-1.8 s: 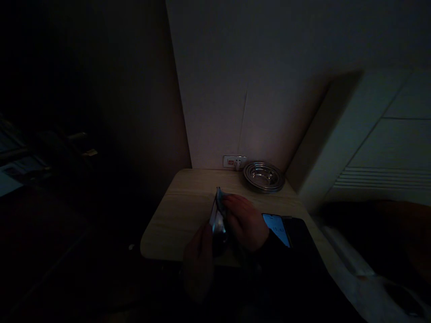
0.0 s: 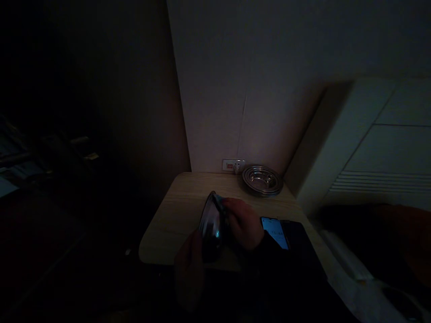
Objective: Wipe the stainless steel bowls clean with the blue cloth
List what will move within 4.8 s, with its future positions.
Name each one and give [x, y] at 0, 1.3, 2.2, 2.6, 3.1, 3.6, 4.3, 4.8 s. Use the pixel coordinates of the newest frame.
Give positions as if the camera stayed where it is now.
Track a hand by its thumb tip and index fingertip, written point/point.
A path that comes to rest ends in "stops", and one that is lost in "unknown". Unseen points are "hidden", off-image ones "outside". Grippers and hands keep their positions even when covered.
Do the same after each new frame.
stainless steel bowl: [212, 230] [213, 226] [219, 232] [217, 238] [216, 238] [214, 239] [213, 231] [215, 228]
blue cloth: [223, 212] [219, 204] [217, 210] [218, 211] [218, 213] [216, 212] [231, 227] [245, 224]
left hand: [197, 232]/[204, 231] [199, 230]/[204, 231] [208, 237]/[213, 234] [209, 241]/[212, 240] [207, 241]/[211, 240] [203, 244]/[208, 243] [202, 238]/[205, 238] [195, 234]/[198, 235]
right hand: [230, 217]/[219, 209] [224, 226]/[212, 218] [224, 222]/[211, 217] [231, 215]/[216, 209] [227, 216]/[212, 210] [227, 212]/[211, 208] [225, 213]/[209, 206] [249, 200]/[242, 195]

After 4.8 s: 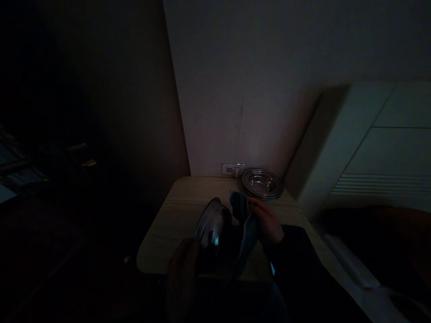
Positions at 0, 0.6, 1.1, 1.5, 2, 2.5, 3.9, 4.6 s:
blue cloth: [245, 230] [222, 230] [218, 215] [214, 225] [232, 234] [234, 235] [223, 214] [216, 218]
left hand: [194, 241]/[196, 242] [195, 231]/[200, 229] [196, 233]/[200, 232] [206, 244]/[209, 243] [207, 237]/[207, 235] [205, 231]/[208, 233] [209, 235]/[214, 234] [208, 236]/[214, 236]
right hand: [249, 205]/[241, 200] [227, 230]/[216, 219] [220, 231]/[208, 218] [224, 232]/[210, 222] [233, 213]/[220, 204] [235, 216]/[223, 207] [229, 229]/[217, 224] [222, 226]/[209, 221]

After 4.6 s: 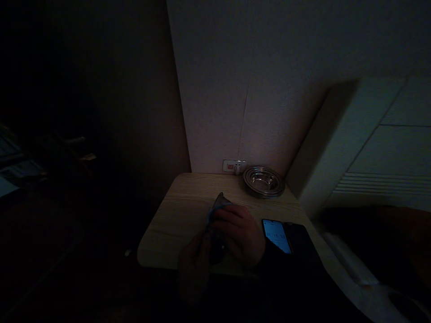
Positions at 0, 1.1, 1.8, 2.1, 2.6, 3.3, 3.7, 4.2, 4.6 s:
stainless steel bowl: [218, 234] [212, 233] [206, 226] [205, 225] [208, 223] [207, 226] [214, 223] stops
blue cloth: [217, 214] [213, 211] [228, 228] [223, 225] [219, 212] [215, 217] [231, 227] [217, 219] [223, 214]
left hand: [209, 232]/[215, 233] [203, 236]/[208, 238] [190, 223]/[194, 226] [190, 219]/[192, 217] [194, 220]/[198, 217] [197, 218]/[201, 217] [202, 218]/[206, 216] [196, 215]/[207, 227] [197, 215]/[207, 225]
right hand: [223, 223]/[210, 217] [221, 219]/[207, 213] [229, 210]/[222, 202] [225, 217]/[218, 208] [220, 213]/[209, 208] [220, 222]/[209, 215] [231, 204]/[221, 198] [223, 226]/[213, 219] [224, 221]/[212, 216]

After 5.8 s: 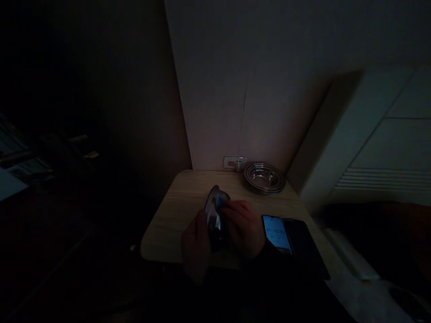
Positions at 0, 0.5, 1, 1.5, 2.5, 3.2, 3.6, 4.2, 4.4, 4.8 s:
blue cloth: [222, 209] [220, 213] [218, 204] [218, 203] [232, 216] [224, 207] [233, 208] [226, 204] [227, 203] [228, 194]
left hand: [204, 210]/[213, 219] [203, 210]/[213, 220] [203, 216]/[211, 220] [200, 222]/[206, 226] [193, 215]/[193, 212] [205, 218]/[206, 214] [209, 221]/[208, 217] [211, 225]/[211, 219] [212, 226]/[212, 220] [214, 225]/[215, 218]
right hand: [228, 216]/[217, 212] [227, 219]/[216, 213] [225, 219]/[212, 211] [220, 213]/[211, 201] [232, 202]/[227, 193] [229, 218]/[219, 203] [233, 224]/[221, 208] [228, 227]/[213, 213] [230, 222]/[215, 208] [230, 220]/[215, 208]

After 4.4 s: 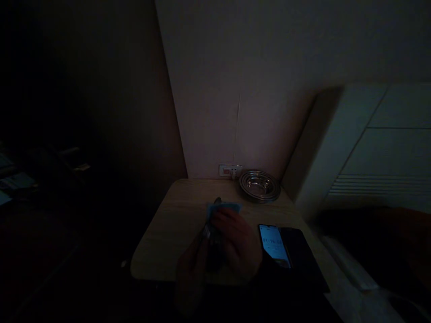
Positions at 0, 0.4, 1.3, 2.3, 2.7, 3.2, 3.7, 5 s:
blue cloth: [222, 214] [222, 205] [221, 210] [225, 215] [221, 212] [222, 212] [220, 216] [218, 212]
left hand: [206, 238]/[207, 231] [209, 237]/[210, 229] [204, 236]/[206, 230] [208, 235]/[212, 228] [197, 239]/[198, 234] [201, 233]/[205, 226] [199, 238]/[203, 230] [202, 237]/[206, 231]
right hand: [225, 234]/[209, 220] [225, 232]/[209, 219] [221, 221]/[208, 211] [220, 233]/[208, 221] [228, 224]/[215, 211] [219, 231]/[205, 219] [216, 226]/[203, 217] [226, 231]/[212, 219]

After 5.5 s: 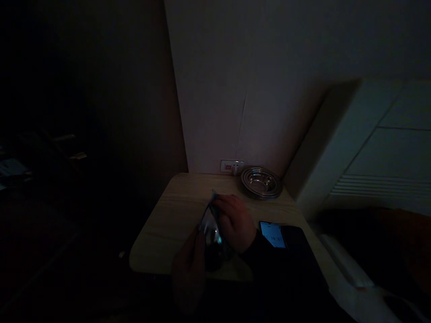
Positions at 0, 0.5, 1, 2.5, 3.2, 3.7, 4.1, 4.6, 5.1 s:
blue cloth: [217, 206] [221, 211] [230, 231] [217, 218] [221, 215] [218, 221] [215, 213] [214, 218] [227, 230]
left hand: [200, 234]/[202, 227] [202, 238]/[204, 229] [194, 241]/[197, 237] [205, 234]/[206, 227] [202, 236]/[206, 231] [200, 236]/[203, 229] [203, 236]/[205, 231] [201, 239]/[203, 235] [189, 235]/[193, 235]
right hand: [219, 224]/[206, 214] [223, 222]/[209, 211] [229, 207]/[221, 202] [223, 229]/[211, 221] [225, 228]/[214, 222] [216, 222]/[204, 217] [218, 227]/[204, 222] [217, 224]/[205, 219] [230, 203]/[222, 200]

